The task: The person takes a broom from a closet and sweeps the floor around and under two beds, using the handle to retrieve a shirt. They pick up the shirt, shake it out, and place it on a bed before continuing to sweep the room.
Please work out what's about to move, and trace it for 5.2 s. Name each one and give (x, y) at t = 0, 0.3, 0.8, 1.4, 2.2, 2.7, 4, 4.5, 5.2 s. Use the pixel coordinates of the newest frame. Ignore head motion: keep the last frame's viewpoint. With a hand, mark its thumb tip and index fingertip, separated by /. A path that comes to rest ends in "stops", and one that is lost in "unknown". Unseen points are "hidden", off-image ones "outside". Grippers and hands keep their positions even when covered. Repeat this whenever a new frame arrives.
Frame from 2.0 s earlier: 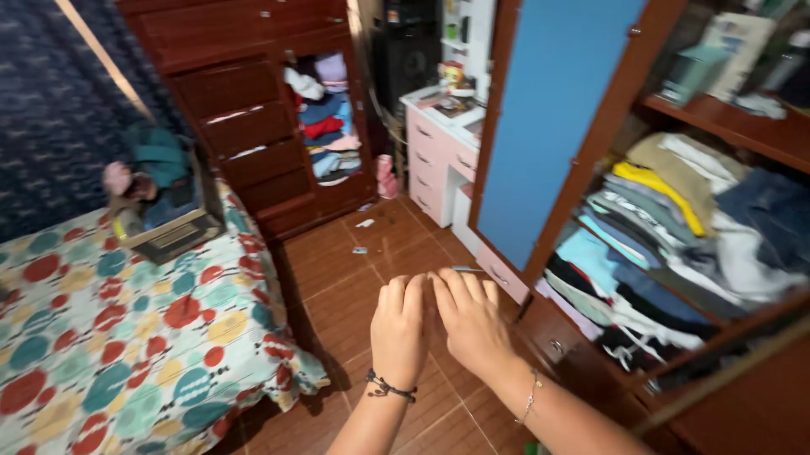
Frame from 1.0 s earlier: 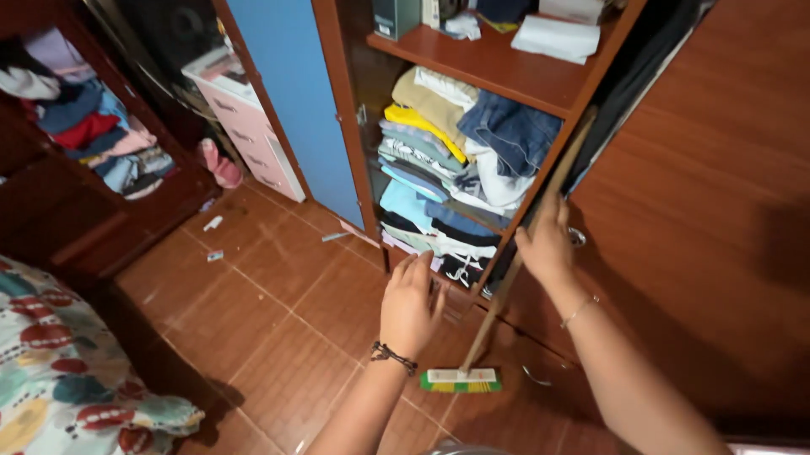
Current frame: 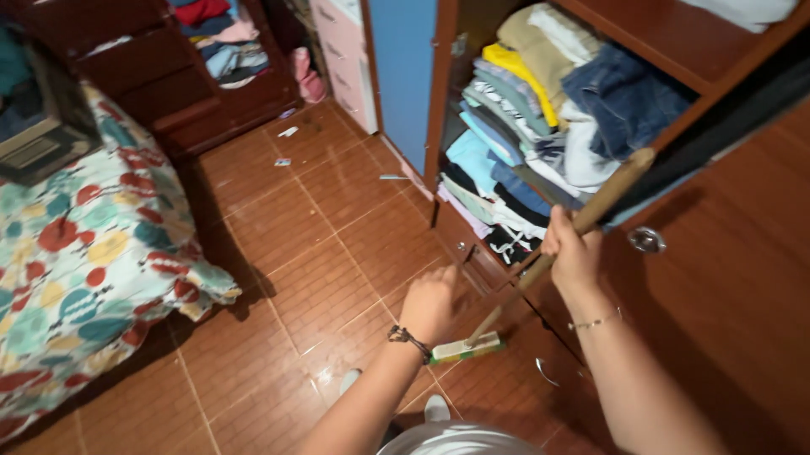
wooden-handled broom with green head: (538, 268) (453, 278) (263, 330) (224, 283) (239, 141) (242, 122) (263, 99) (238, 87) (266, 116)
small blue and white wrapper: (282, 162) (282, 162) (282, 162) (282, 162) (282, 162) (261, 187) hidden (159, 174) (159, 174)
left hand: (466, 300)/(454, 269) (433, 326)/(425, 280) (309, 326)/(300, 318) (278, 291)/(266, 281) (270, 158)/(266, 145) (281, 147)/(266, 130) (300, 127)/(294, 113) (289, 115)/(292, 124) (321, 137)/(323, 141)
right hand: (558, 207)/(559, 235) (465, 238)/(478, 261) (205, 354)/(255, 338) (157, 259)/(185, 277) (256, 160)/(253, 156) (228, 104)/(229, 96) (252, 78)/(258, 79) outside/(237, 24) (219, 73)/(222, 78)

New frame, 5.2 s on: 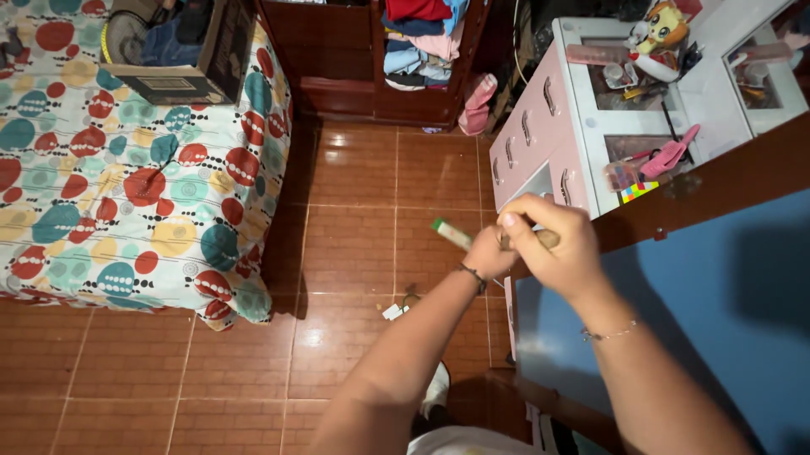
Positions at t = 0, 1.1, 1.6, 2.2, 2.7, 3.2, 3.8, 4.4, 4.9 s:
wooden-handled broom with green head: (504, 241) (460, 288) (357, 217) (392, 259) (375, 202) (386, 233) (411, 208) (428, 63) (412, 45)
left hand: (525, 246)/(523, 246) (490, 285)/(481, 293) (386, 230)/(383, 230) (407, 251)/(404, 260) (413, 220)/(409, 218) (412, 241)/(405, 233) (424, 227)/(427, 224) (432, 83)/(426, 84) (423, 76)/(422, 83)
right hand: (509, 217)/(506, 220) (471, 247)/(478, 268) (365, 264)/(367, 258) (413, 231)/(406, 235) (386, 239)/(388, 236) (370, 197)/(373, 207) (409, 134)/(420, 139) (469, 33)/(463, 33) outside

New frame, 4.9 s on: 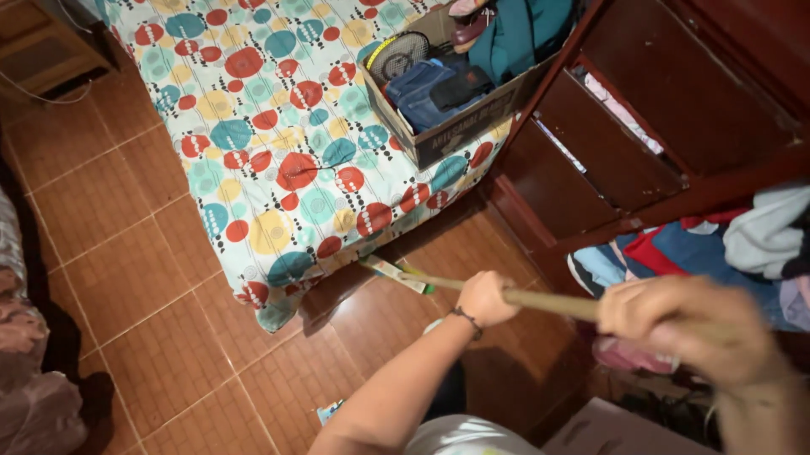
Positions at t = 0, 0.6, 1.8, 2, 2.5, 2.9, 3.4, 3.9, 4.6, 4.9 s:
wooden-handled broom with green head: (519, 297) (574, 243) (540, 280) (509, 334) (439, 432) (495, 396) (413, 446) outside outside outside
small blue and white wrapper: (332, 409) (332, 409) (332, 409) (332, 409) outside outside outside outside stops
light blue plastic stick: (321, 417) (321, 417) (321, 417) (321, 417) outside outside stops
left hand: (520, 299)/(513, 299) (570, 252)/(561, 255) (532, 275)/(526, 269) (494, 323)/(489, 310) (422, 401)/(418, 397) (480, 366)/(476, 350) (400, 409)/(392, 395) (401, 397)/(397, 411) (361, 415)/(367, 420) (316, 413)/(327, 418)
right hand: (656, 341)/(648, 343) (741, 248)/(715, 250) (688, 225)/(660, 237) (664, 292)/(648, 311) (576, 417)/(567, 447) (674, 415)/(647, 443) outside outside outside outside

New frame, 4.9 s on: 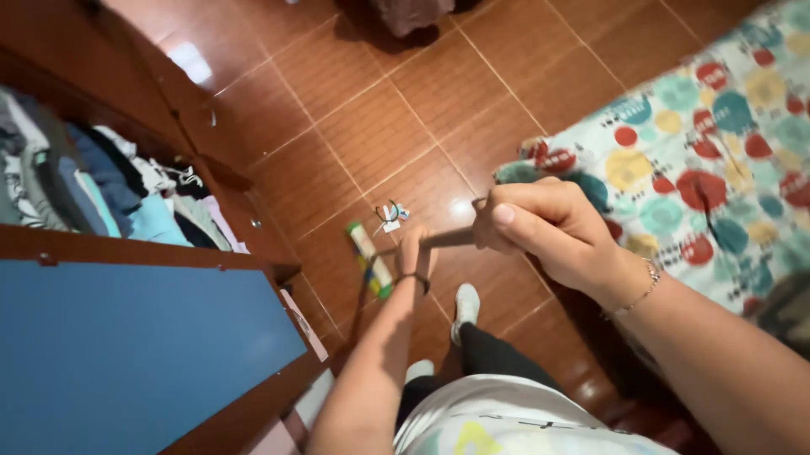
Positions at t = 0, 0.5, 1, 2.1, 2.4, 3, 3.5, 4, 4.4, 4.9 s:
wooden-handled broom with green head: (437, 240) (429, 215) (471, 192) (433, 178) (416, 245) (356, 171) (417, 128) (500, 182) (463, 154) (476, 152)
light blue plastic stick: (437, 176) (437, 176) (437, 176) (437, 176) (437, 176) (437, 176) (437, 176) (437, 176) (417, 146) (356, 161)
black hair tie: (387, 211) (387, 211) (387, 211) (387, 211) (387, 211) (387, 211) (387, 211) (387, 211) (431, 128) (379, 155)
left hand: (433, 234)/(426, 242) (414, 220)/(417, 226) (464, 205)/(459, 212) (430, 202)/(426, 213) (417, 267)/(410, 275) (398, 161)/(397, 170) (429, 142)/(422, 152) (513, 183)/(505, 187) (468, 177)/(460, 183) (480, 172)/(473, 181)
right hand: (509, 204)/(521, 245) (569, 135)/(576, 174) (632, 107)/(640, 144) (490, 14)/(518, 47) (425, 149)/(421, 158) (367, 122)/(399, 127) outside/(445, 21) (477, 66)/(494, 93) (491, 98)/(504, 123) (511, 89)/(535, 125)

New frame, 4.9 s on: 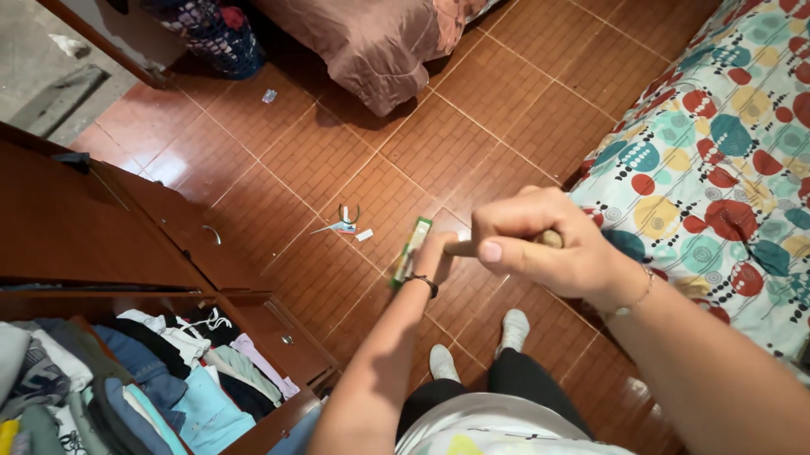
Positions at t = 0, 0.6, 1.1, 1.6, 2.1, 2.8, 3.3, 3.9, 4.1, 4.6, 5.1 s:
wooden-handled broom with green head: (458, 249) (531, 233) (625, 83) outside outside outside outside outside outside outside outside
left hand: (466, 243)/(461, 252) (512, 247)/(507, 250) (588, 123)/(583, 123) (627, 52)/(632, 48) outside/(640, 4) outside outside outside outside outside outside
right hand: (484, 246)/(521, 266) (632, 205)/(636, 216) outside/(773, 34) outside outside outside outside outside outside outside outside

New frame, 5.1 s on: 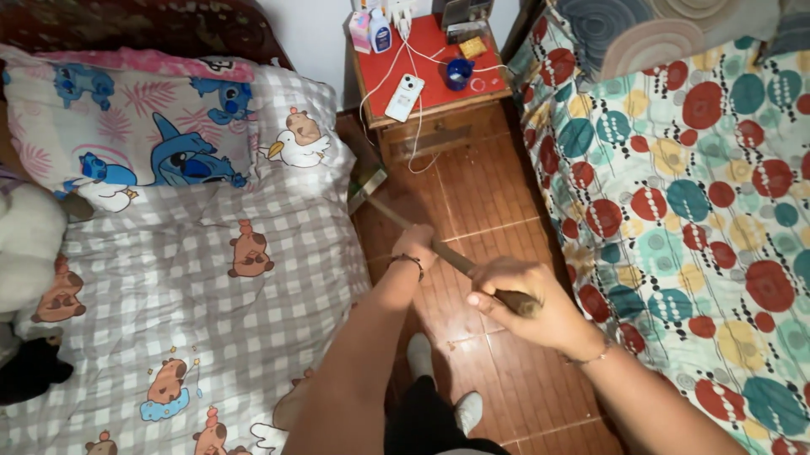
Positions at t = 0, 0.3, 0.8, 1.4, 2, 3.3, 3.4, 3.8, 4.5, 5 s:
wooden-handled broom with green head: (439, 249) (475, 294) (504, 281) (584, 356) (491, 317) (492, 282) (514, 297) (612, 355) (540, 274) (607, 293)
left hand: (436, 243)/(434, 241) (466, 277)/(461, 275) (489, 265)/(484, 259) (570, 338)/(557, 334) (480, 297)/(471, 294) (477, 272)/(474, 269) (497, 288)/(494, 284) (593, 339)/(575, 335) (516, 248)/(510, 245) (585, 288)/(574, 285)
right hand: (469, 298)/(491, 302) (531, 359)/(558, 370) (578, 374)/(583, 376) outside (571, 377)/(580, 394) (557, 354)/(581, 357) (592, 379)/(621, 387) outside (609, 361)/(619, 362) (694, 374)/(707, 387)

